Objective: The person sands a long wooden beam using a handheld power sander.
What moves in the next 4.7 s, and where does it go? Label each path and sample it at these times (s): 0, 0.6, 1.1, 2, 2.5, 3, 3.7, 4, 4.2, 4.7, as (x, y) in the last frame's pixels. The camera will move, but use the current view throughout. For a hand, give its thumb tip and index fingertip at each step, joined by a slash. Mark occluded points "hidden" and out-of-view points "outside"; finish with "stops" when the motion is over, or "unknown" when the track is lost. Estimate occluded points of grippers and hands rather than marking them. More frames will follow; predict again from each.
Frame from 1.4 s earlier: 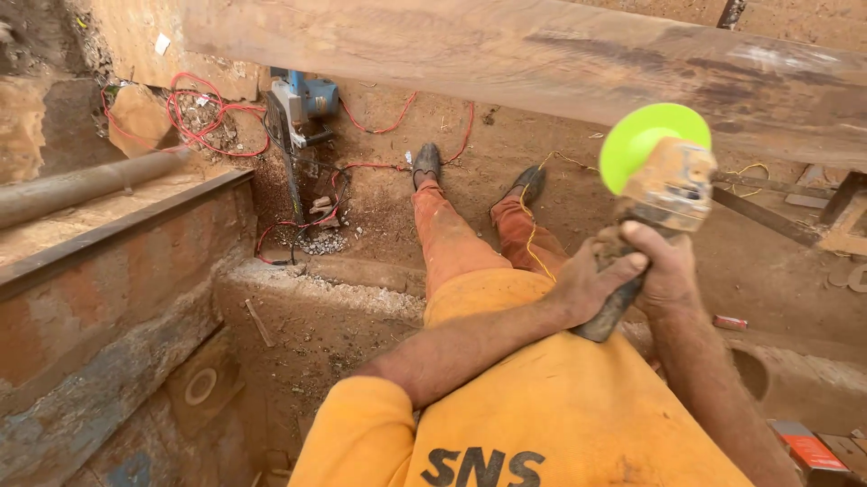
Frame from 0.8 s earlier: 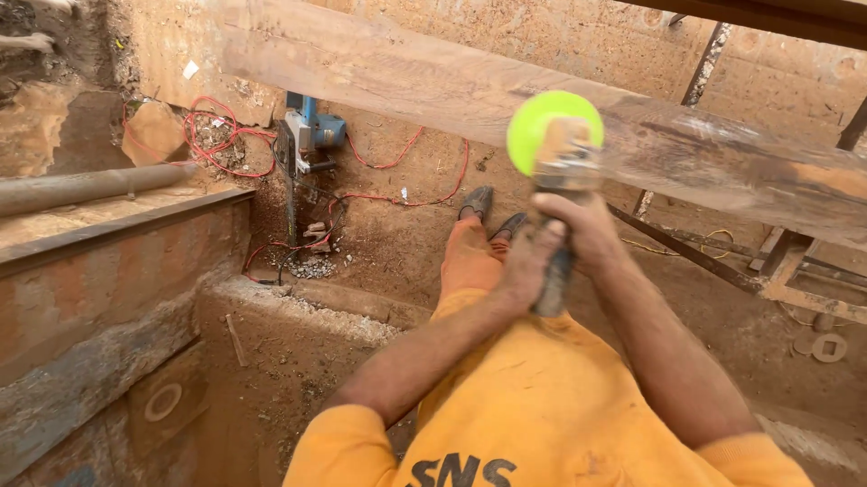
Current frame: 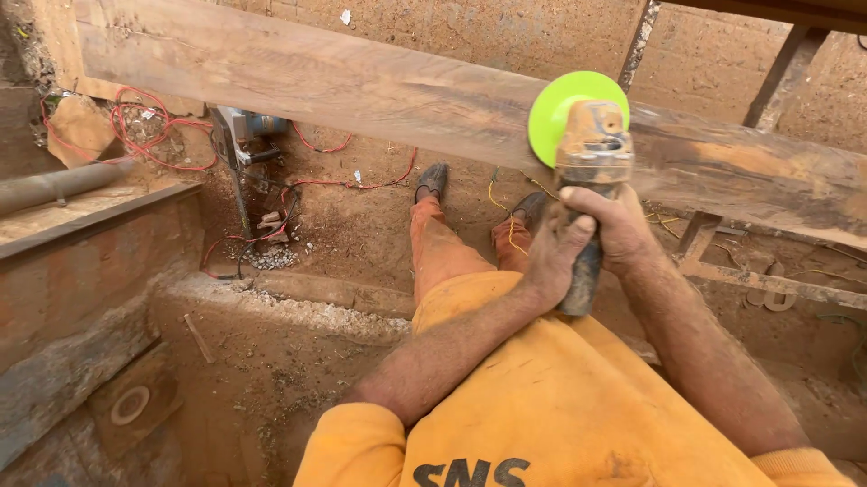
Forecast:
angle grinder sander with green disc: (589, 173) (577, 178) (404, 153) (557, 202) (529, 195) (707, 238) (617, 210) (745, 247) (747, 238) (583, 229)
left hand: (586, 226)/(586, 220) (569, 232)/(575, 234) (410, 204)/(442, 199) (549, 252)/(558, 244) (525, 249)/(545, 251) (691, 276)/(656, 271) (607, 262)/(619, 262) (729, 286)/(707, 293) (739, 279)/(717, 285) (588, 276)/(598, 274)
right hand: (570, 197)/(564, 183) (555, 197)/(551, 186) (383, 188)/(386, 179) (536, 224)/(538, 205) (503, 230)/(504, 202) (686, 246)/(674, 236) (591, 239)/(587, 220) (728, 258)/(709, 251) (729, 246)/(718, 235) (583, 267)/(576, 231)

